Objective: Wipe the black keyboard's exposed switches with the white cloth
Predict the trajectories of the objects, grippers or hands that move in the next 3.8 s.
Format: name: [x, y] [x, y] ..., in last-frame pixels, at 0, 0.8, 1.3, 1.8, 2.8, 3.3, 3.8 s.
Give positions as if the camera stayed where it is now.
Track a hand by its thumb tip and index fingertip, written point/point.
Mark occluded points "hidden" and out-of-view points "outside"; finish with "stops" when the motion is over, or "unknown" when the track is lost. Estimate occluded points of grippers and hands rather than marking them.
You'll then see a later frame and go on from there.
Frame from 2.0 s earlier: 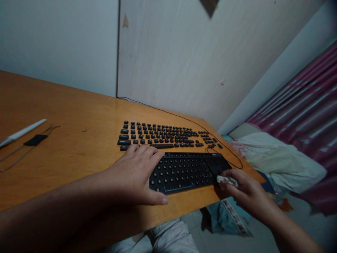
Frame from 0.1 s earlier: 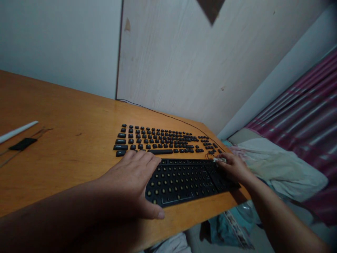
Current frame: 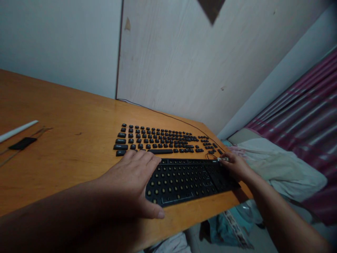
crumpled white cloth: [223, 160] [235, 165] [233, 168] [246, 184] [219, 162] [205, 163] [191, 163]
left hand: [160, 214]/[161, 162] [160, 214]/[161, 162] [161, 215]/[160, 163] [161, 213]/[160, 164] [161, 218]/[161, 165] [161, 221]/[162, 164] [141, 151]/[145, 153]
right hand: [220, 160]/[220, 161] [230, 165]/[233, 166] [228, 170]/[230, 170] [240, 185]/[242, 183] [217, 164]/[217, 164] [203, 164]/[203, 164] [189, 165]/[187, 165]

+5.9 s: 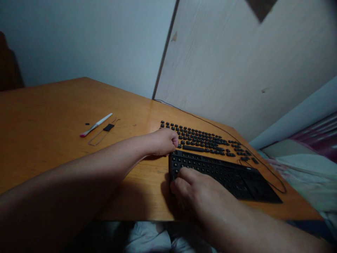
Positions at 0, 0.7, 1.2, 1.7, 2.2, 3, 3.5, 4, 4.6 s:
crumpled white cloth: [194, 178] [215, 198] [185, 205] [217, 195] [228, 191] [233, 188] [244, 189] [257, 190] [266, 197]
left hand: [170, 152]/[176, 150] [170, 152]/[176, 150] [170, 150]/[175, 150] [170, 150]/[175, 150] [171, 150]/[175, 151] [172, 150]/[173, 151] [173, 150]/[171, 151] [182, 146]/[179, 150] [201, 188]/[207, 157]
right hand: [184, 200]/[177, 201] [217, 202]/[209, 203] [185, 201]/[183, 203] [226, 204]/[216, 203] [230, 192]/[222, 194] [232, 190]/[227, 192] [247, 193]/[240, 192] [257, 192]/[253, 190] [263, 199]/[256, 193]

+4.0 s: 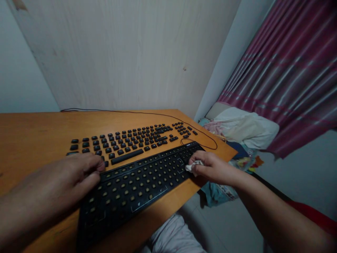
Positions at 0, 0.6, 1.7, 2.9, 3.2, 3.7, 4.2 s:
crumpled white cloth: [194, 166] [202, 167] [183, 152] [196, 156] [192, 157] [207, 150] [205, 153]
left hand: [102, 170]/[102, 175] [139, 205]/[139, 164] [142, 213]/[141, 174] [142, 211]/[140, 171] stops
right hand: [194, 168]/[192, 168] [200, 171]/[196, 167] [185, 153]/[183, 153] [191, 158]/[194, 159] [190, 159]/[193, 160] [201, 150]/[206, 150] [200, 156]/[202, 157]

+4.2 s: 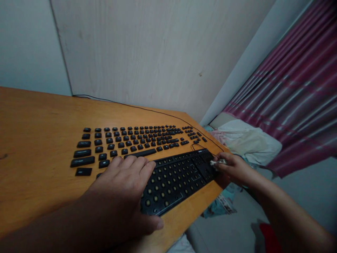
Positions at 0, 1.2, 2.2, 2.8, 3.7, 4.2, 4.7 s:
crumpled white cloth: [217, 162] [226, 172] [215, 149] [205, 148] [202, 151] [196, 152] [190, 153]
left hand: [155, 216]/[154, 172] [155, 215]/[154, 171] [155, 216]/[154, 176] [157, 215]/[155, 175] [159, 219]/[155, 172] [163, 212]/[155, 167] [121, 163]/[121, 169]
right hand: [213, 165]/[214, 165] [227, 175]/[223, 174] [211, 150]/[213, 151] [203, 151]/[204, 151] [197, 156]/[199, 154] [193, 157]/[194, 155] [187, 159]/[187, 158]

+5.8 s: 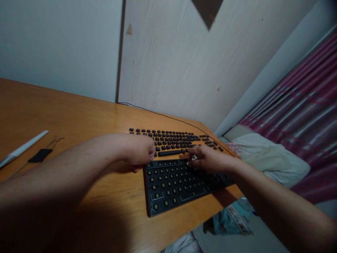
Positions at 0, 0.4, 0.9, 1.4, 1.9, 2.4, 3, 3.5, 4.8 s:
crumpled white cloth: [192, 159] [184, 159] [175, 159] [161, 159] [162, 158] [163, 158] [164, 151] [193, 151] [197, 167]
left hand: [145, 165]/[145, 171] [145, 167]/[147, 171] [145, 166]/[146, 170] [146, 165]/[146, 169] [144, 165]/[147, 169] [144, 164]/[148, 168] [143, 164]/[147, 165] [142, 166]/[147, 164] [147, 171]/[147, 164]
right hand: [191, 165]/[190, 164] [184, 166]/[182, 165] [176, 166]/[173, 165] [161, 168]/[158, 167] [161, 168]/[159, 166] [162, 167]/[159, 165] [165, 162]/[165, 161] [190, 160]/[191, 159] [196, 168]/[194, 169]

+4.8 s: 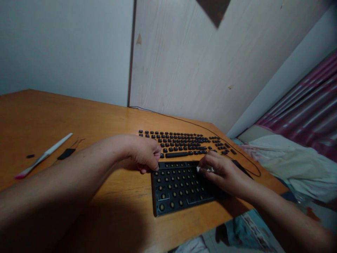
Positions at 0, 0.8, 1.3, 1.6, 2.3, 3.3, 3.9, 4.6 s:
crumpled white cloth: [205, 169] [224, 170] [252, 177] [236, 175] [171, 174] [117, 162] stops
left hand: [155, 172]/[155, 165] [154, 172]/[155, 165] [160, 163]/[157, 159] [199, 162]/[194, 155] [162, 197]/[174, 183] outside unknown
right hand: [204, 170]/[202, 171] [220, 169]/[220, 171] [246, 172]/[245, 172] [234, 167]/[228, 163] [217, 209]/[197, 175] unknown

